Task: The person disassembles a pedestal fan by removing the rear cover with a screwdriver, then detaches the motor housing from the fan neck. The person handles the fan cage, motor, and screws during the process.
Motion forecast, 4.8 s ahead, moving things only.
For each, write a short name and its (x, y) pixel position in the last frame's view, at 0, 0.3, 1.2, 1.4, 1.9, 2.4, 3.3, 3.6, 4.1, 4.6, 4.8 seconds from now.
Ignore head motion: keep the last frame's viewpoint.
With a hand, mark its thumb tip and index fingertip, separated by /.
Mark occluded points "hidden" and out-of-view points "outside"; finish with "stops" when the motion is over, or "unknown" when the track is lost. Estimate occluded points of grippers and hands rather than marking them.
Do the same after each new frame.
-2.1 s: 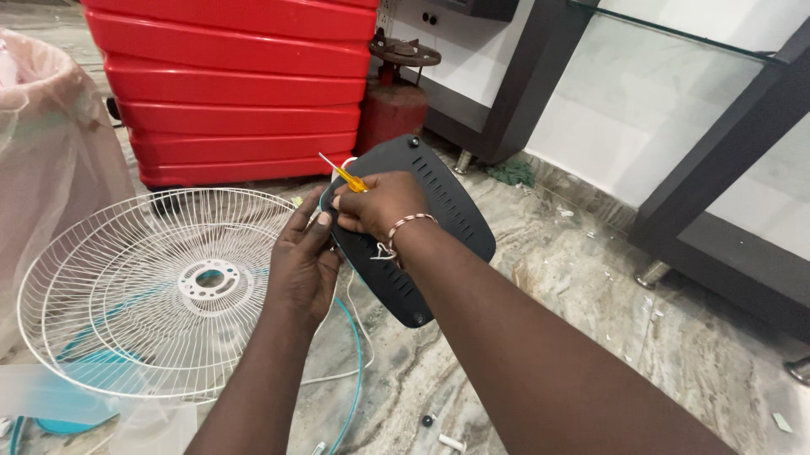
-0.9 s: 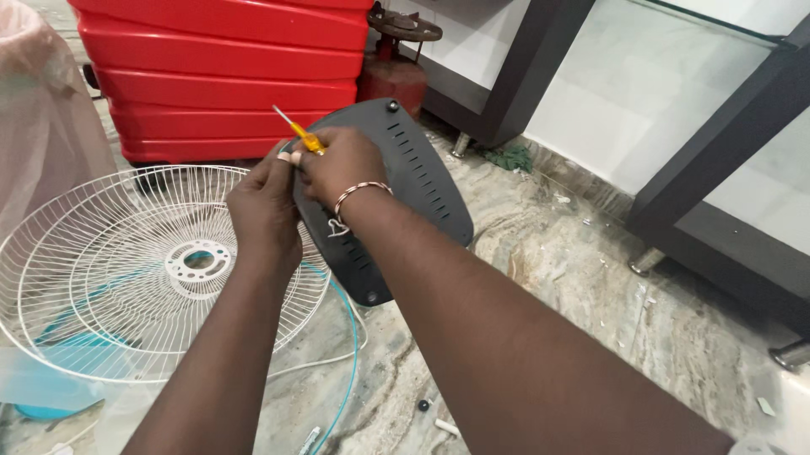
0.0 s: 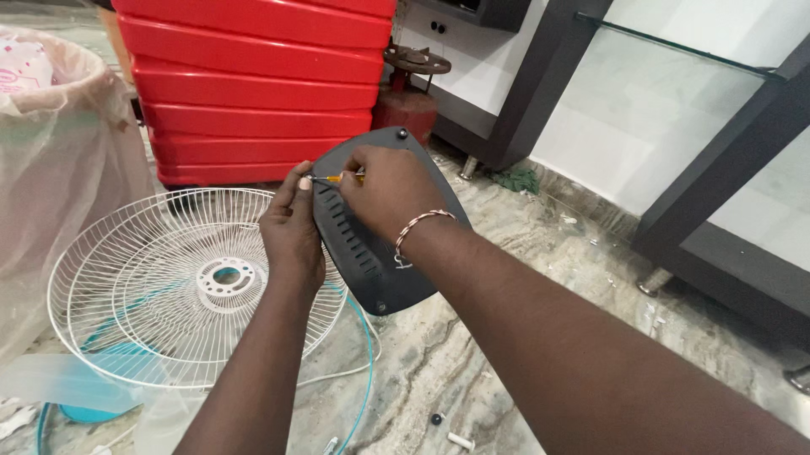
black and teal fan base: (386, 221) (390, 221) (384, 221) (383, 225) (379, 226) (379, 225) (378, 226) (376, 229) stops
yellow screwdriver: (338, 178) (337, 178) (325, 176) (319, 176) hidden hidden hidden hidden hidden hidden hidden
left hand: (306, 181)/(311, 164) (307, 181)/(311, 163) (305, 181)/(310, 165) (304, 181)/(309, 164) (304, 182)/(309, 163) (303, 183)/(309, 166) (300, 185)/(306, 167) (299, 184)/(302, 165) (301, 190)/(307, 181) (307, 192)/(306, 171) (305, 194)/(303, 173)
right hand: (347, 175)/(349, 172) (346, 174)/(349, 172) (334, 169)/(343, 171) (327, 172)/(345, 178) (310, 179)/(325, 167) (305, 173)/(318, 151) (303, 153)/(323, 146) (300, 165)/(308, 137) (294, 183)/(296, 144) (304, 191)/(316, 158) (309, 177)/(309, 164)

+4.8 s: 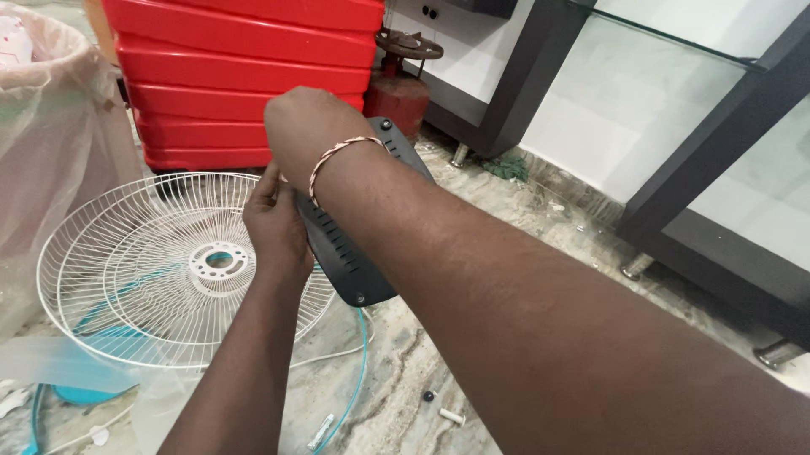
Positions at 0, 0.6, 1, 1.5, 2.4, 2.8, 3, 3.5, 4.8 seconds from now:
left hand: (295, 172)/(292, 151) (296, 172)/(298, 154) (289, 167)/(295, 151) (295, 175)/(297, 154) (302, 183)/(308, 168) (299, 183)/(301, 164) (299, 184)/(303, 167) (298, 185)/(297, 161) (296, 191)/(295, 170)
right hand: (298, 154)/(298, 140) (293, 142)/(295, 124) (303, 155)/(303, 114) (296, 162)/(308, 126) (289, 170)/(294, 139) (300, 149)/(305, 138) (297, 154)/(300, 139) (332, 179)/(329, 171) (306, 191)/(315, 173)

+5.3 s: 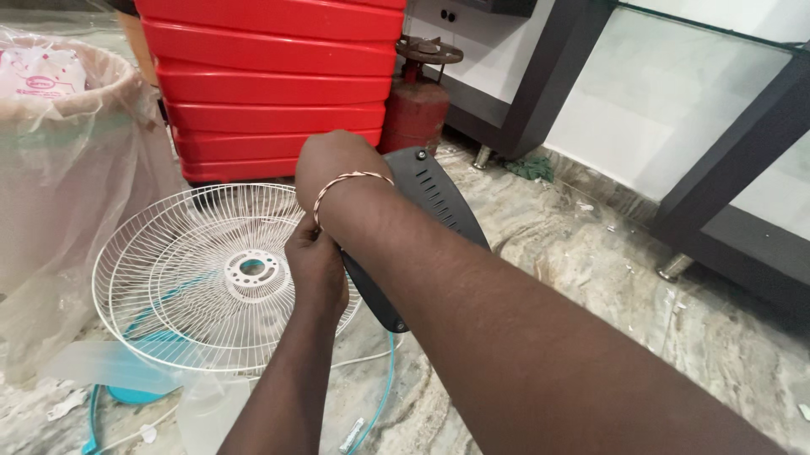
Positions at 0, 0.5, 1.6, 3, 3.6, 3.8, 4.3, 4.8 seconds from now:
black and teal fan base: (408, 238) (403, 247) (392, 229) (363, 303) (372, 315) stops
yellow screwdriver: hidden hidden (487, 245) (445, 370) (476, 327) (473, 322) (450, 336) (468, 329)
black rubber foot with screw: hidden hidden (319, 210) (307, 321) (310, 336) stops
left hand: (338, 218)/(342, 210) (329, 215)/(331, 194) (406, 251)/(381, 213) (438, 314)/(436, 287) (444, 350)/(447, 331) (443, 348)/(437, 356) (421, 355)/(422, 360) (439, 339)/(438, 331)
right hand: (320, 190)/(326, 181) (348, 217)/(370, 216) (472, 259)/(461, 240) (449, 389)/(448, 384) (460, 338)/(455, 335) (455, 339)/(450, 334) (432, 367)/(434, 354) (449, 342)/(443, 333)

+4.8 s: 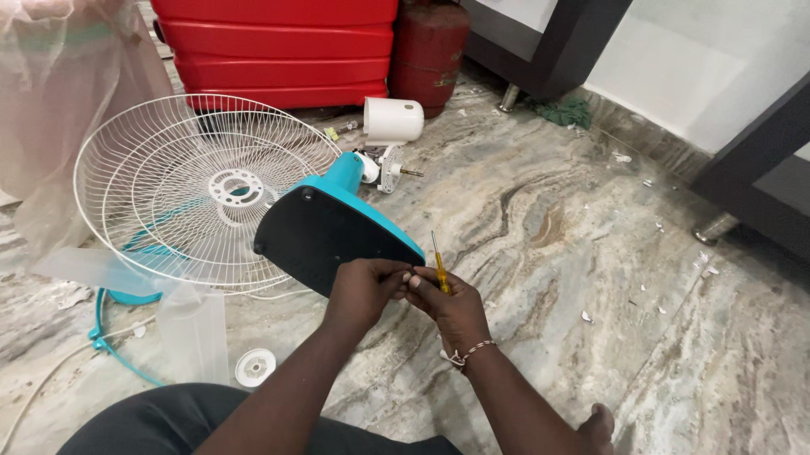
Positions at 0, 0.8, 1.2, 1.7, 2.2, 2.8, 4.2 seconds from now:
black and teal fan base: (337, 240) (336, 242) (354, 224) (355, 220) (355, 222) (358, 219) (325, 155)
yellow screwdriver: (439, 268) (452, 255) (468, 211) (462, 189) (455, 191) (429, 146) (293, 62)
black rubber foot with screw: hidden hidden (449, 210) (439, 187) (434, 183) hidden (251, 38)
black rubber foot with screw: (258, 249) (255, 246) hidden hidden hidden (327, 283) (361, 232)
left hand: (404, 274)/(407, 267) (409, 271)/(405, 254) (421, 194)/(413, 185) (419, 185)/(417, 176) (416, 184)/(416, 174) (393, 163)/(381, 145) (284, 71)/(276, 62)
right hand: (416, 279)/(413, 270) (437, 264)/(433, 267) (447, 216)/(440, 215) (436, 196)/(436, 189) (432, 194)/(433, 191) (405, 160)/(404, 161) (287, 69)/(297, 58)

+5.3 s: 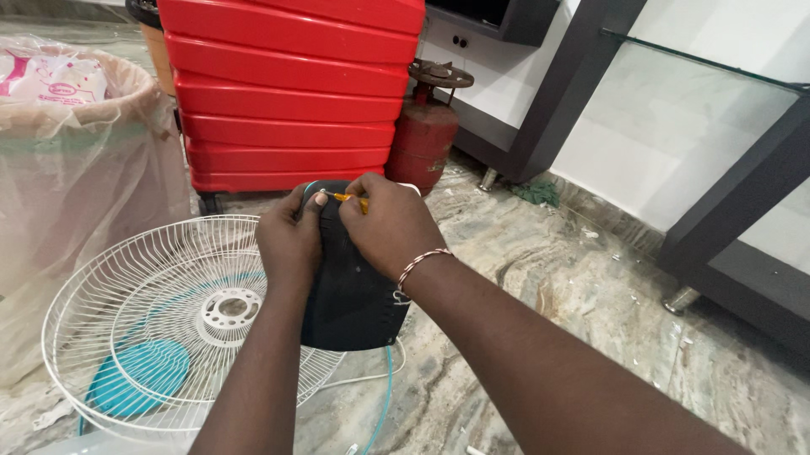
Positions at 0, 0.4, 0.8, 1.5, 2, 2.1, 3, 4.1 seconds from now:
black and teal fan base: (356, 268) (355, 269) (366, 277) (365, 278) (364, 280) (365, 281) (369, 278) (368, 274)
yellow screwdriver: (348, 198) (340, 201) hidden hidden hidden hidden (339, 213) (341, 209)
black rubber foot with screw: (324, 192) (326, 194) hidden hidden hidden hidden (334, 207) (334, 204)
left hand: (323, 195)/(312, 185) (325, 200)/(313, 188) (332, 207)/(329, 180) (339, 216)/(332, 200) (334, 220)/(333, 203) (332, 219)/(330, 202) (332, 215)/(327, 193) (336, 212)/(330, 189)
right hand: (349, 201)/(356, 195) (343, 207)/(355, 208) (344, 214)/(349, 214) (339, 220)/(344, 208) (331, 216)/(343, 207) (322, 214)/(346, 210) (348, 224)/(363, 222) (340, 221)/(362, 214)

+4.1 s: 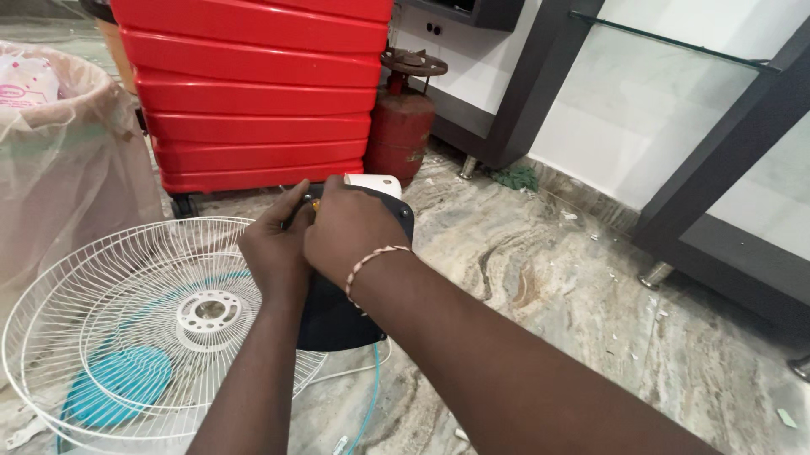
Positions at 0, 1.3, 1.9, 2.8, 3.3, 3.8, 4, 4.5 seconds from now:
left hand: (310, 206)/(302, 183) (317, 207)/(308, 184) (317, 208)/(309, 187) (320, 211)/(310, 190) (316, 213)/(315, 200) (311, 213)/(313, 195) (315, 210)/(315, 201) (320, 210)/(315, 190)
right hand: (314, 216)/(337, 207) (323, 210)/(337, 221) (335, 218)/(342, 219) (334, 215)/(343, 217) (316, 219)/(312, 225) (307, 205)/(335, 198) (319, 221)/(323, 215) (333, 213)/(343, 209)

